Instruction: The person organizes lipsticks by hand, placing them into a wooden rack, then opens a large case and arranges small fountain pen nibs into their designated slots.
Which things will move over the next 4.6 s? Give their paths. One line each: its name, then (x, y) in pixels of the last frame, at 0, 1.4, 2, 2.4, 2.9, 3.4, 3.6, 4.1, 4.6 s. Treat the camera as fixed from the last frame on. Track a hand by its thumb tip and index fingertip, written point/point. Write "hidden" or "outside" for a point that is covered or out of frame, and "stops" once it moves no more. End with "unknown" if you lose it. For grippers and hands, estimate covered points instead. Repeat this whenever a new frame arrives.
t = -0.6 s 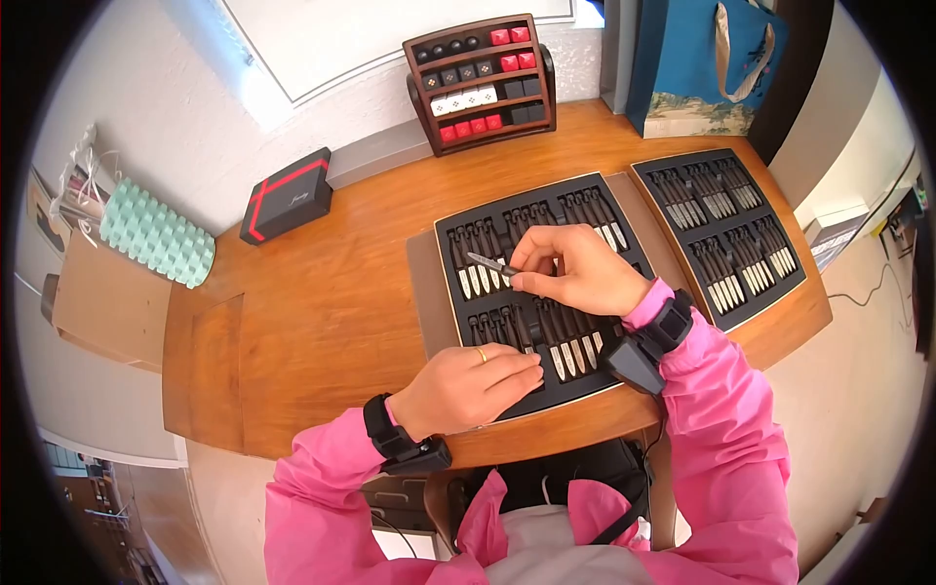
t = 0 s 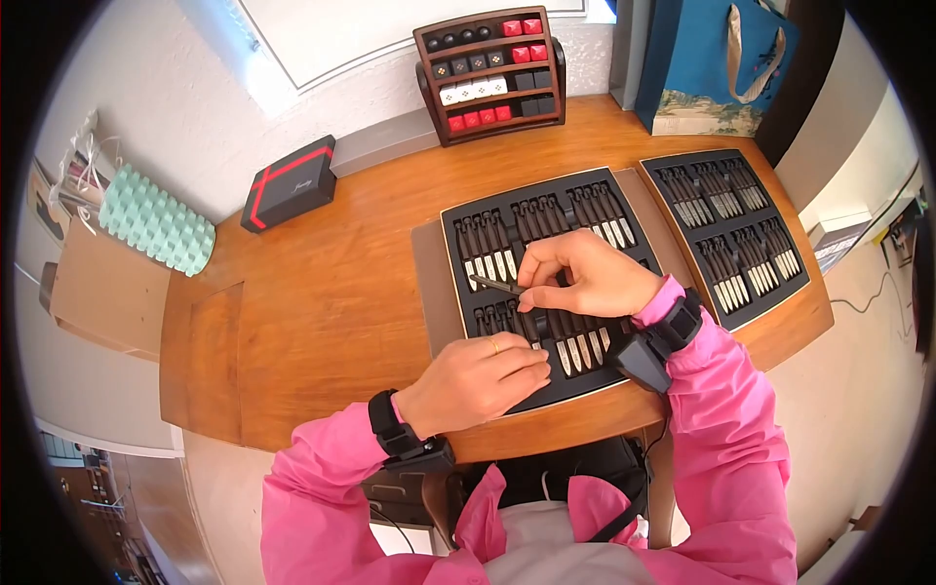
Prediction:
dark and silver pen nib: (497, 285) (516, 357) (500, 351) (496, 363) stops
left hand: (537, 382)/(541, 369) (466, 284)/(473, 281) (453, 278)/(456, 250) (448, 274)/(445, 240) (460, 298)/(474, 279) (475, 393)/(506, 368) (482, 399)/(511, 372) (496, 415)/(502, 393) (405, 380)/(410, 336)
right hand: (529, 305)/(531, 294) (527, 333)/(516, 335) (512, 354)/(487, 319) (530, 410)/(499, 338) (521, 441)/(496, 342) (550, 442)/(539, 375) (549, 433)/(534, 376) (550, 428)/(534, 379) (736, 301)/(749, 244)

